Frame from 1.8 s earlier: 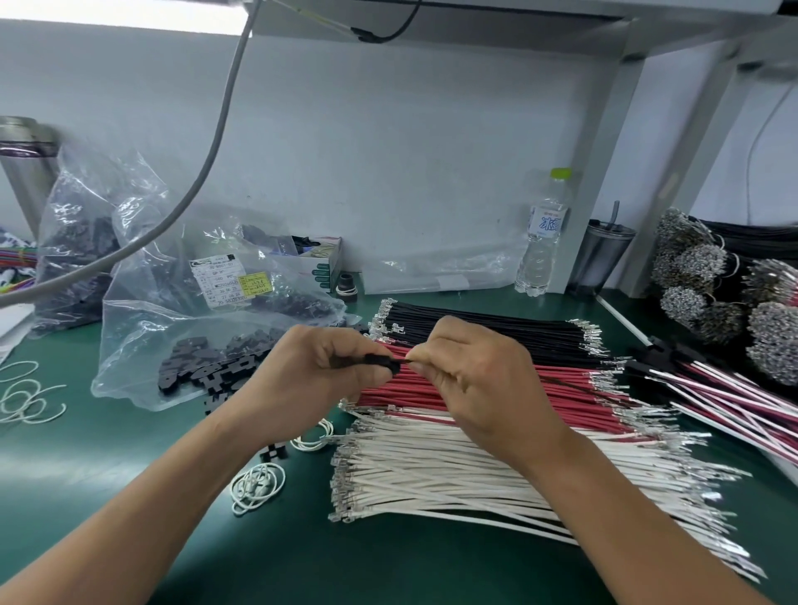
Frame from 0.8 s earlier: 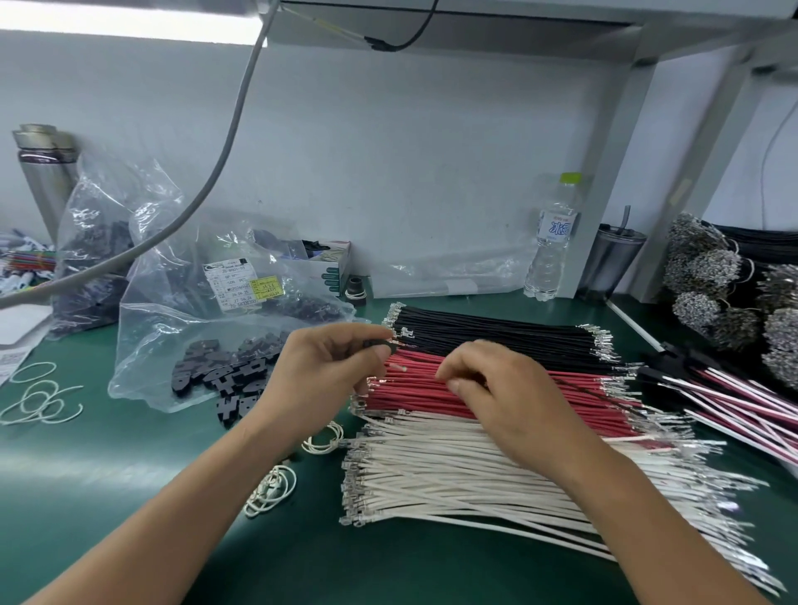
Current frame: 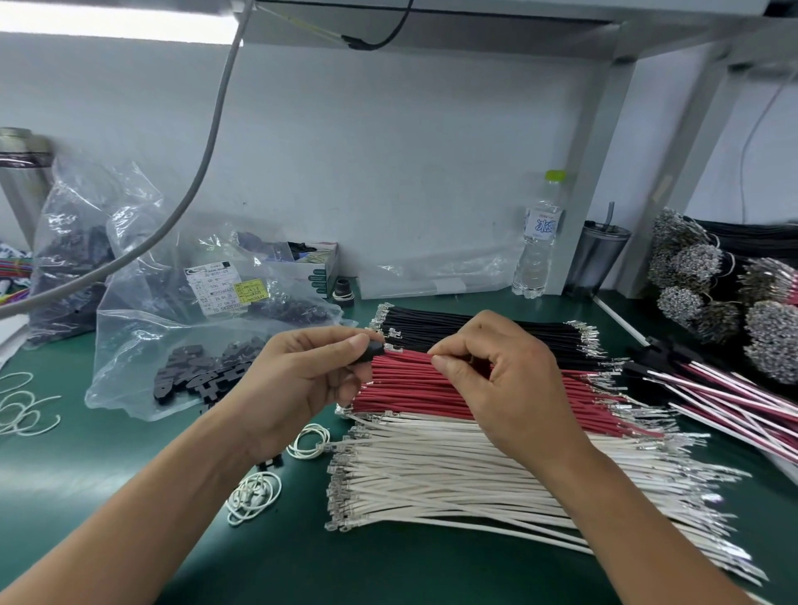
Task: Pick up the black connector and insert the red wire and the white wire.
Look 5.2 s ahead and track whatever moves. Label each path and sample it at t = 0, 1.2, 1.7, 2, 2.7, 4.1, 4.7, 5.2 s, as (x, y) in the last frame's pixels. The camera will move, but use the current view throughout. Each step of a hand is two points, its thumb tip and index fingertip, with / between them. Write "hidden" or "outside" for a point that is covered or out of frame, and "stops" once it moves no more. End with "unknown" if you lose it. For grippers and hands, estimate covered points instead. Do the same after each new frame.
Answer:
black connector: (372, 349) (370, 351) (364, 352) (366, 360) (367, 365) (378, 366) (365, 363) (365, 364)
black wire: (418, 348) (415, 347) hidden hidden hidden (407, 374) (510, 395) (493, 381)
red wire: (421, 357) (580, 375) (576, 376) (574, 376) (562, 389) (553, 406) (504, 384) (474, 374)
white wire: hidden hidden hidden hidden hidden hidden (365, 435) (575, 415)
left hand: (363, 347)/(382, 350) (362, 342)/(385, 348) (360, 338)/(378, 350) (366, 349)/(383, 359) (367, 347)/(384, 359) (391, 378)/(400, 361) (376, 377)/(383, 360) (376, 380)/(383, 364)
right hand: (435, 356)/(429, 361) (437, 357)/(436, 361) (431, 358)/(429, 359) (432, 365)/(427, 364) (422, 369)/(409, 357) (415, 369)/(420, 377) (367, 431)/(366, 433) (422, 368)/(413, 367)

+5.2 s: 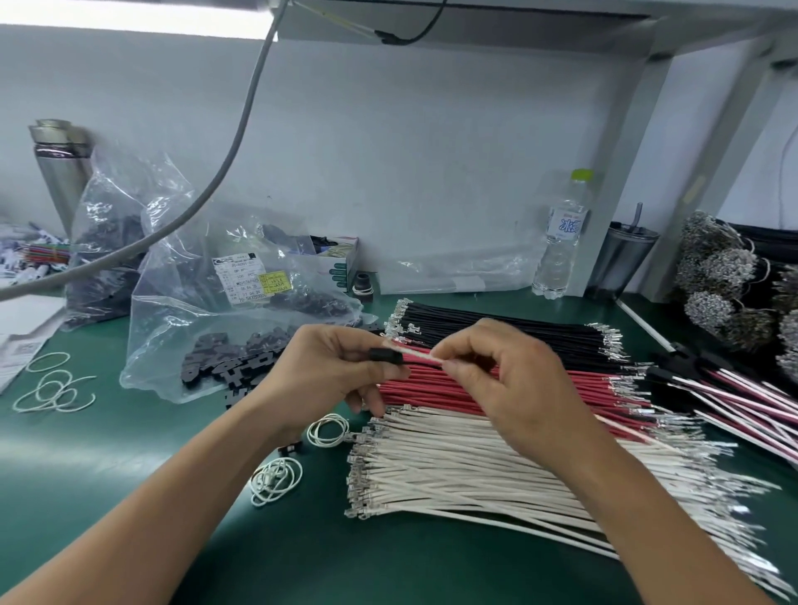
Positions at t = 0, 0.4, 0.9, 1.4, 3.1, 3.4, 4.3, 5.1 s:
black wire: (514, 380) (501, 369) hidden hidden hidden hidden hidden hidden
red wire: (495, 372) (437, 353) (432, 359) (422, 367) hidden hidden hidden hidden
white wire: (598, 417) (601, 399) (595, 411) (575, 411) hidden hidden hidden hidden
black connector: hidden hidden hidden hidden hidden (307, 365) (336, 344) (388, 351)
black wire: hidden hidden hidden hidden hidden hidden (441, 329) (433, 349)
left hand: (397, 373)/(404, 359) (395, 372)/(402, 355) (402, 378)/(411, 364) (409, 376)/(416, 371) (284, 413)/(294, 398) (304, 377)/(329, 356) (360, 356)/(366, 344) (389, 363)/(393, 339)
right hand: (444, 363)/(434, 362) (458, 361)/(448, 362) (449, 368)/(444, 370) (431, 368)/(436, 376) (634, 354)/(623, 353) (445, 331)/(439, 320) (447, 332)/(452, 321) (449, 351)/(446, 344)

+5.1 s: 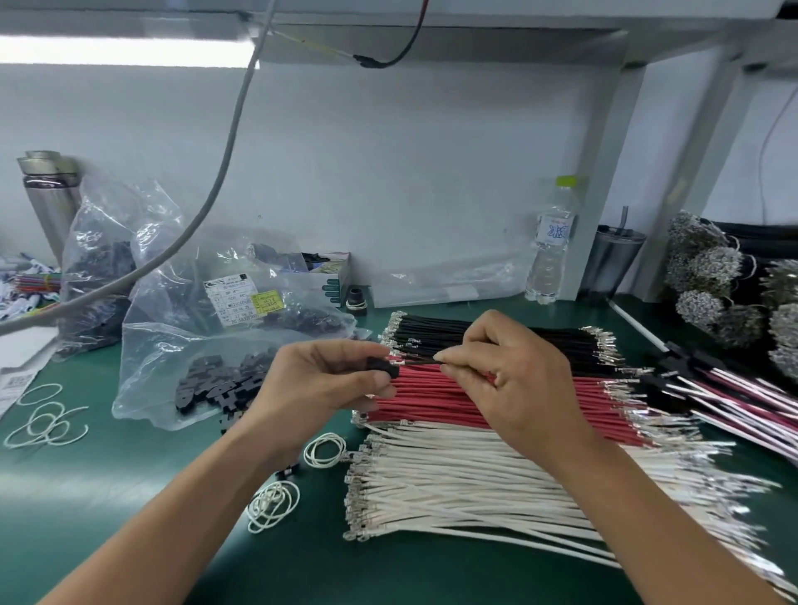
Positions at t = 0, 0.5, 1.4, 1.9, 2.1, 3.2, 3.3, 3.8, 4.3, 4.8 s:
black connector: (382, 368) (383, 368) (393, 382) (390, 378) (392, 382) (370, 346) (373, 346) (379, 354) (379, 356) (384, 367)
black wire: (426, 363) (426, 364) (471, 378) (563, 405) (568, 408) (561, 383) (561, 368) (551, 348) (537, 322) (545, 309)
left hand: (384, 381)/(387, 355) (387, 380)/(389, 358) (396, 398)/(400, 376) (392, 392)/(396, 371) (397, 395)/(401, 375) (365, 344)/(365, 334) (369, 345)/(372, 338) (373, 352)/(385, 344) (371, 351)/(386, 347) (381, 363)/(392, 364)
right hand: (442, 364)/(440, 357) (443, 371)/(438, 361) (434, 378)/(428, 373) (420, 374)/(425, 381) (423, 375)/(427, 384) (444, 363)/(423, 354) (442, 359)/(427, 354) (429, 364)/(428, 366) (437, 358)/(432, 361) (442, 371)/(437, 376)

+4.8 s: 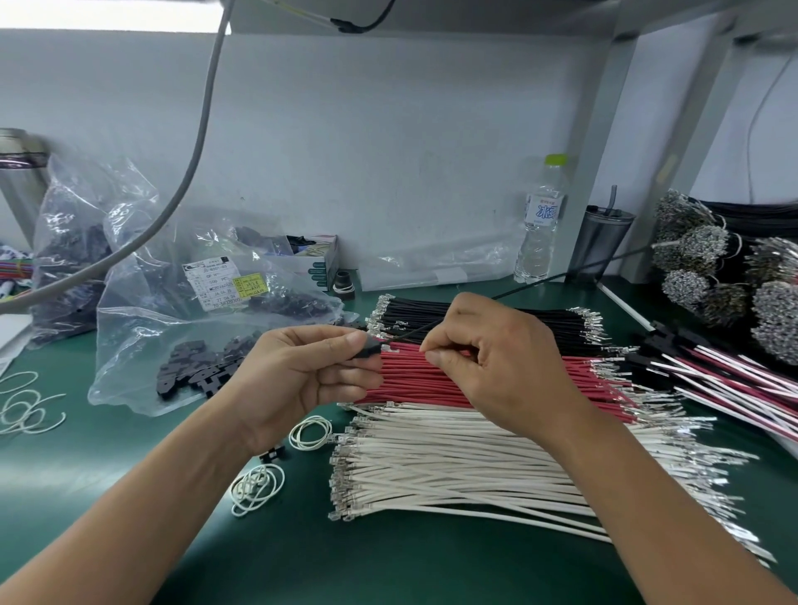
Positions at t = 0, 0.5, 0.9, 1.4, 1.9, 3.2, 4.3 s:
black wire: (530, 286) (429, 331) (566, 381) hidden hidden (399, 357) (394, 360)
red wire: (411, 349) (405, 340) (402, 340) (403, 346) (399, 345) (397, 351) (391, 352)
left hand: (364, 342)/(376, 345) (353, 331)/(370, 335) (357, 328)/(372, 333) (352, 335)/(373, 338) (354, 338)/(372, 324) (374, 364)/(382, 347) (370, 371)/(384, 347)
right hand: (426, 350)/(421, 355) (422, 339)/(413, 341) (415, 338)/(413, 344) (413, 346)/(410, 352) (413, 344)/(404, 341) (413, 354)/(405, 359) (409, 355)/(401, 354)

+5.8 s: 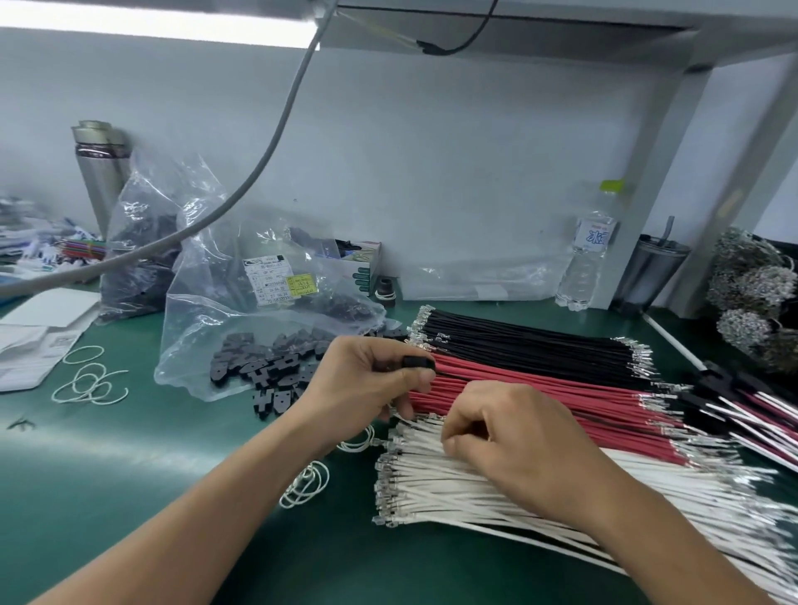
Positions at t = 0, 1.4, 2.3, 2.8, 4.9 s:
black wire: (561, 405) (551, 401) (535, 386) (522, 386) hidden
red wire: (555, 392) (550, 392) (467, 365) (465, 366) hidden
white wire: (430, 433) (534, 209) (643, 418) (641, 410) hidden
left hand: (430, 374)/(434, 362) (432, 373)/(438, 358) (437, 380)/(441, 359) (438, 386)/(444, 364) (347, 373)/(329, 378)
right hand: (440, 434)/(446, 444) (557, 220)/(549, 225) (487, 373)/(485, 379) (482, 376)/(484, 381) (644, 348)/(634, 347)

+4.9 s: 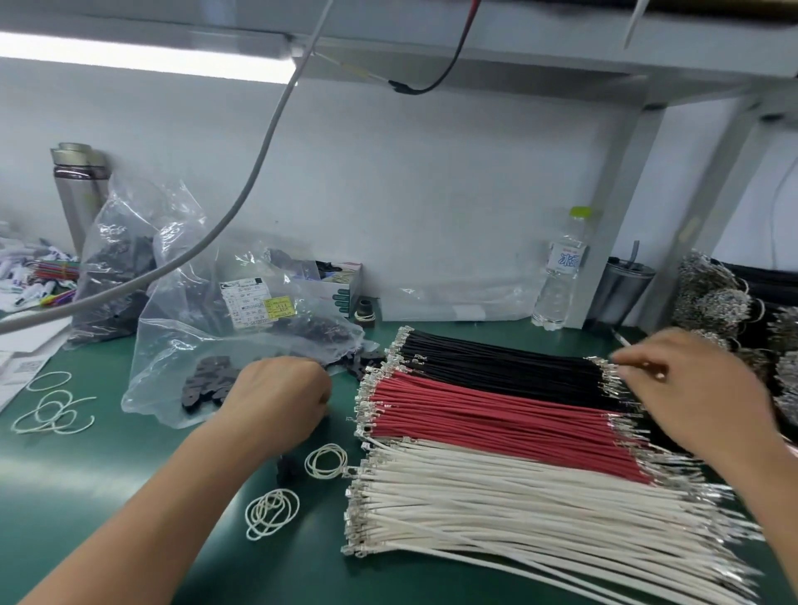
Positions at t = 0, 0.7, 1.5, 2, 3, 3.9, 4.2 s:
black connector: hidden (341, 372) (388, 376) (392, 384) (398, 393) (373, 357) (373, 356)
black wire: hidden (439, 362) (430, 376) (581, 413) (561, 428) (544, 395) (537, 383)
red wire: hidden hidden hidden hidden hidden (410, 404) (412, 375)
left hand: (324, 396)/(305, 401) (352, 369)/(354, 367) (394, 393)/(395, 367) (401, 402)/(402, 375) (404, 407)/(407, 384) (376, 362)/(372, 345) (367, 353)/(367, 341)
right hand: (610, 369)/(601, 368) (453, 360)/(446, 361) (450, 372)/(448, 374) (444, 385)/(441, 385) (431, 390)/(431, 395) (418, 402)/(413, 402) (439, 378)/(421, 373)

